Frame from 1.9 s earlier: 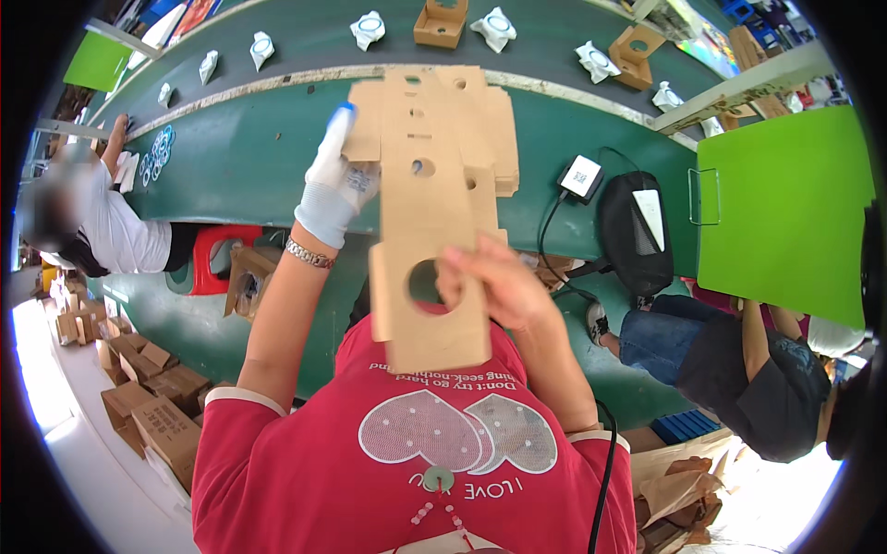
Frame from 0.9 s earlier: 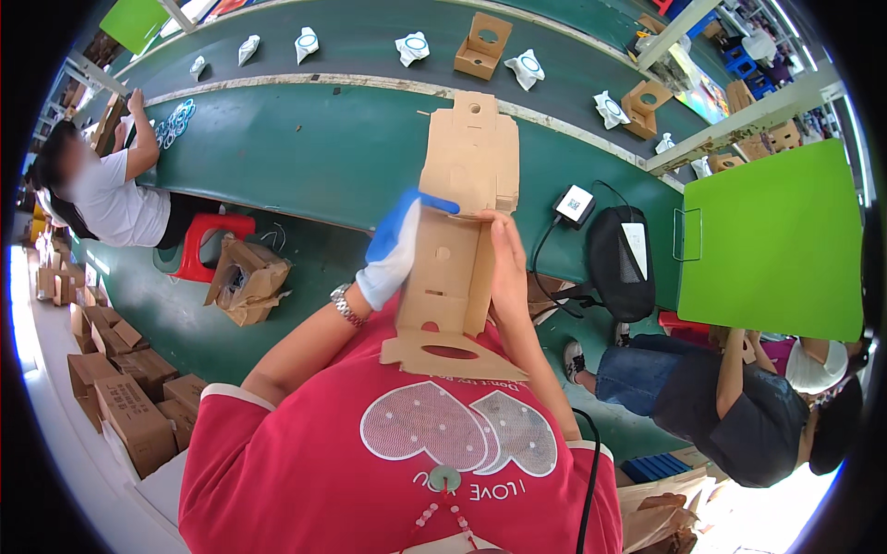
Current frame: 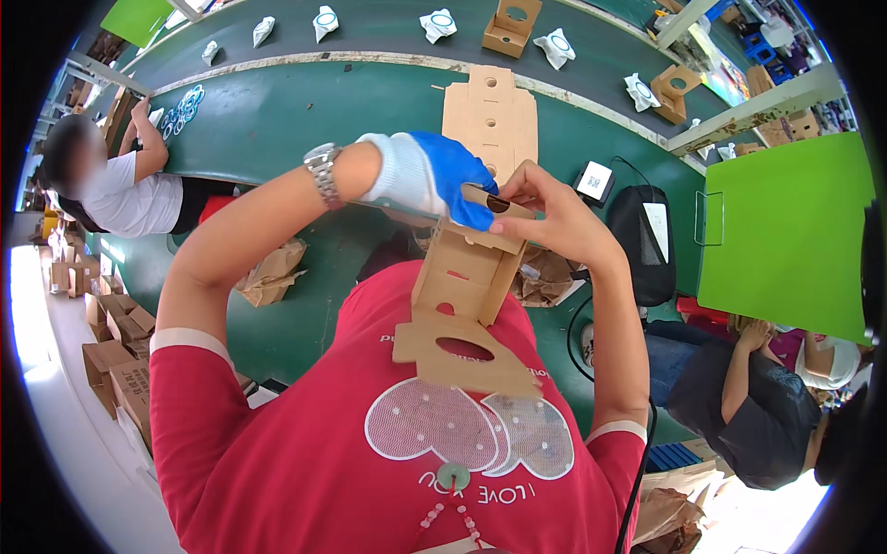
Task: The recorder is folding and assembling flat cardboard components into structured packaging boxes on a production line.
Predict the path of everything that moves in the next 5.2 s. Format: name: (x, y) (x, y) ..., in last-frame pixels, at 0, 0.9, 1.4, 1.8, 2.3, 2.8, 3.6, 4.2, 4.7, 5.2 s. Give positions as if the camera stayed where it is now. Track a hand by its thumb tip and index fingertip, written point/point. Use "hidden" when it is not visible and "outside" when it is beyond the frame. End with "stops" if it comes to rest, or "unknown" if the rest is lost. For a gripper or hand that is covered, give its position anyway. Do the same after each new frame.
brown cardboard folding box: (468, 266) (497, 186) (482, 178) (481, 247) (477, 259) (481, 277) (505, 183) (475, 221) (476, 236) (482, 236)
left hand: (489, 231)/(481, 192) (471, 155)/(509, 95) (452, 168)/(478, 145) (460, 217)/(466, 173) (466, 214)/(454, 170) (493, 233)/(475, 226) (527, 216)/(521, 132) (469, 226)/(465, 177) (461, 217)/(478, 204) (482, 217)/(498, 186)
right hand: (496, 224)/(509, 198) (553, 171)/(559, 185) (569, 171)/(548, 150) (520, 220)/(496, 215) (509, 217)/(505, 203) (493, 231)/(489, 216) (500, 193)/(515, 191) (495, 208)/(502, 203) (493, 219)/(496, 208) (491, 215)/(501, 206)

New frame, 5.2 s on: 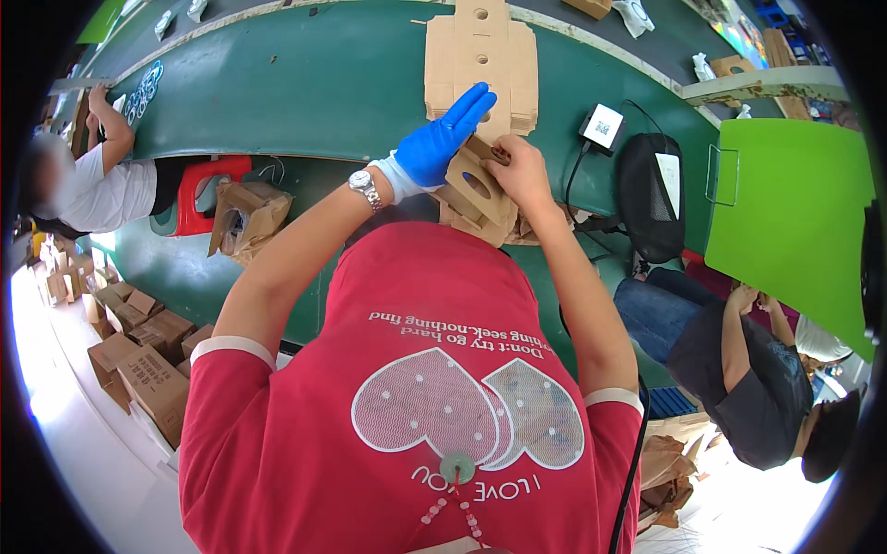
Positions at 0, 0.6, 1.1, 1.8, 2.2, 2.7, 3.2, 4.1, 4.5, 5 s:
brown cardboard folding box: (475, 191) (482, 190) (509, 135) outside stops
brown cardboard folding box: (481, 69) (481, 69) (481, 69) (475, 32) (454, 40) (458, 24) (472, 122) (446, 226) (474, 240) (465, 259)
left hand: (475, 168)/(492, 133) (471, 169)/(479, 145) (465, 163)/(451, 121) outside (406, 153)/(412, 152) (368, 69)/(427, 86) (425, 119)/(426, 103) (453, 127)/(448, 97) (447, 136)/(472, 135) (489, 152)/(483, 139)
right hand: (485, 163)/(496, 153) (502, 180)/(509, 155) (514, 158)/(523, 134) (471, 180)/(499, 154) (465, 174)/(483, 161) (499, 116)/(492, 139) (561, 100)/(512, 82) (515, 145)/(500, 133) (537, 135)/(495, 136) (494, 164)/(502, 137)

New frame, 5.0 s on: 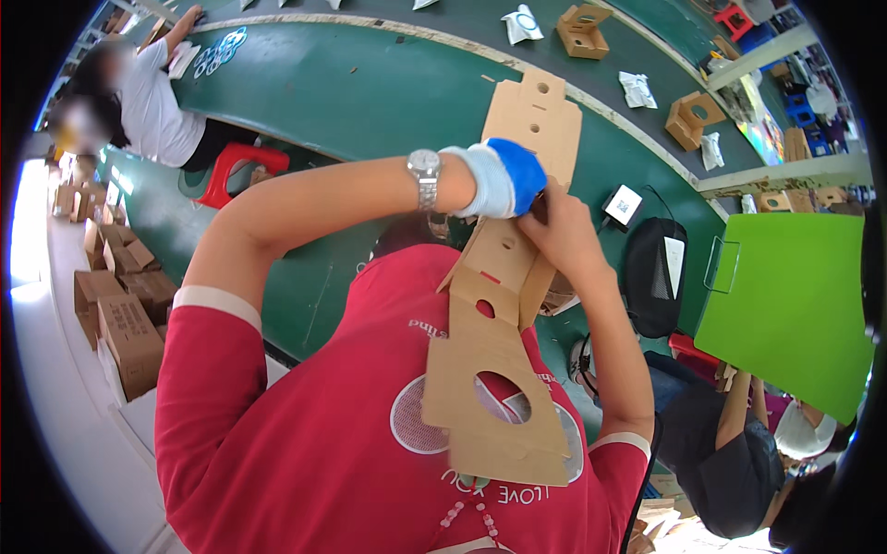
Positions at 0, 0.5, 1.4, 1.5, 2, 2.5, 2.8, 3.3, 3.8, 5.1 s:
brown cardboard folding box: (502, 270) (496, 137) (516, 239) (515, 238) (495, 244) (482, 276) (474, 286) (519, 185) (554, 178) (525, 197)
left hand: (524, 203)/(521, 192) (503, 212)/(506, 146) (478, 197)/(516, 203) (478, 200)/(511, 201) (479, 217)/(491, 183) (444, 204)/(467, 214) (481, 239)/(475, 231) (485, 225)/(481, 160) (544, 218)/(549, 154) (498, 193)/(510, 173)
right hand: (526, 214)/(537, 193) (504, 171)/(507, 174) (561, 220)/(544, 189) (556, 221)/(538, 193) (530, 208)/(534, 210) (531, 248)/(510, 236) (491, 238)/(494, 230) (533, 205)/(543, 205) (535, 212)/(541, 214) (520, 209)/(531, 191)

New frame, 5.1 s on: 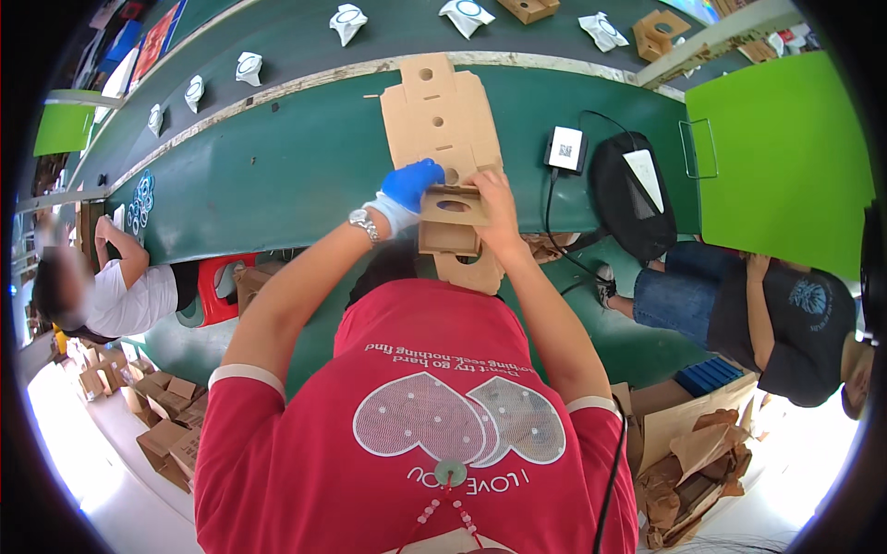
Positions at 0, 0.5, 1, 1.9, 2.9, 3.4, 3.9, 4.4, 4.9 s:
brown cardboard folding box: (452, 219) (403, 25) outside stops
brown cardboard folding box: (439, 130) (439, 130) (442, 136) (356, 146) (387, 139) (392, 187) (393, 195) (409, 240) (419, 231)
left hand: (439, 202)/(440, 178) (393, 58)/(394, 55) (378, 106)/(374, 90) (268, 148)/(319, 129) (360, 71)/(366, 39) (380, 121)/(396, 108) (366, 119)/(362, 81) (383, 180)/(397, 177) (397, 186)/(397, 177)
right hand: (467, 206)/(468, 185) (468, 176)/(509, 157) (486, 253)/(506, 228) (389, 249)/(385, 264) (397, 110)/(428, 50) (428, 124)/(416, 123) (445, 122)/(434, 119) (410, 198)/(409, 186) (414, 183)/(425, 172)

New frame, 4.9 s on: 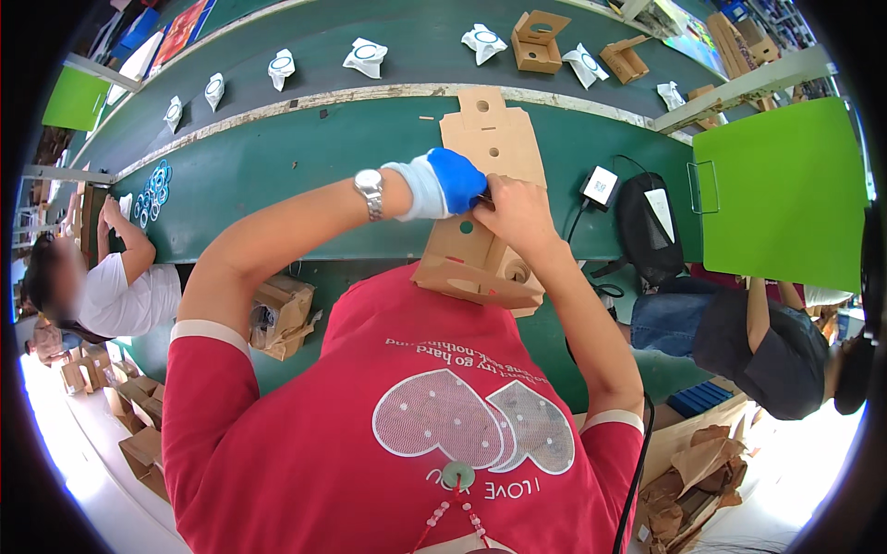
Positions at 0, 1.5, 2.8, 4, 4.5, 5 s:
brown cardboard folding box: (478, 249) (459, 266) (467, 276) (509, 218) (490, 227) (486, 226)
left hand: (468, 205)/(465, 197) (427, 228)/(439, 202) (472, 239)/(450, 221) (519, 255)/(509, 188) (478, 219)/(493, 200) (481, 216)/(490, 199)
right hand: (482, 204)/(491, 195) (499, 225)/(467, 212) (472, 245)/(479, 239) (512, 225)/(528, 228) (509, 215)/(512, 212) (508, 225)/(513, 212)

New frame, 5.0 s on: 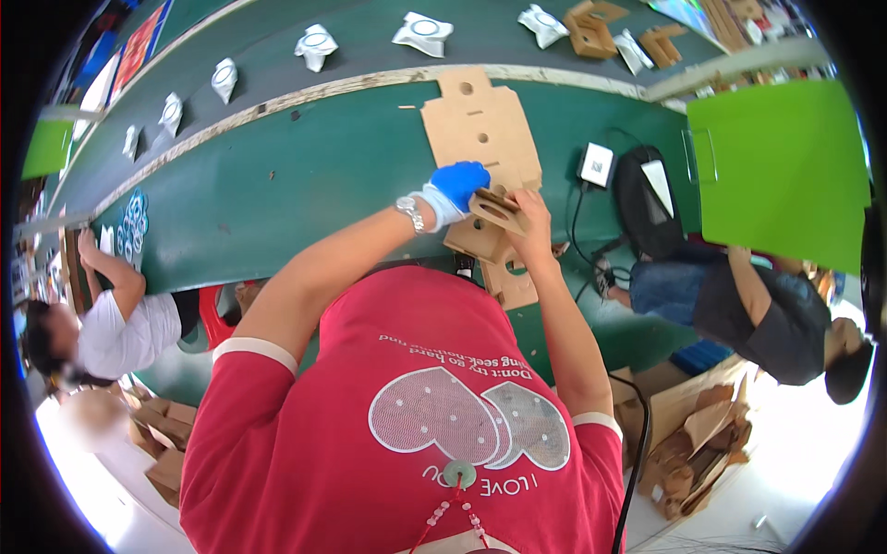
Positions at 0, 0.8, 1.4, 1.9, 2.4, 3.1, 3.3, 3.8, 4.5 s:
brown cardboard folding box: (485, 222) (389, 1) (433, 1) stops
brown cardboard folding box: (481, 138) (480, 149) (480, 142) (500, 146) (472, 159) (454, 214) (438, 229) (459, 253) (468, 270)
left hand: (477, 205)/(485, 187) (372, 4)/(359, 6) (463, 231)/(464, 231) (470, 178)/(489, 187) (446, 154)/(467, 142) (371, 215)/(391, 170) (411, 206)/(397, 150) (439, 214)/(437, 189) (445, 222)/(451, 189)
right hand: (506, 213)/(510, 200) (510, 268)/(545, 244) (513, 260)/(536, 247) (511, 210)/(499, 237) (594, 160)/(535, 137) (482, 256)/(498, 185) (465, 263)/(478, 188) (483, 190)/(458, 192) (476, 232)/(477, 200)

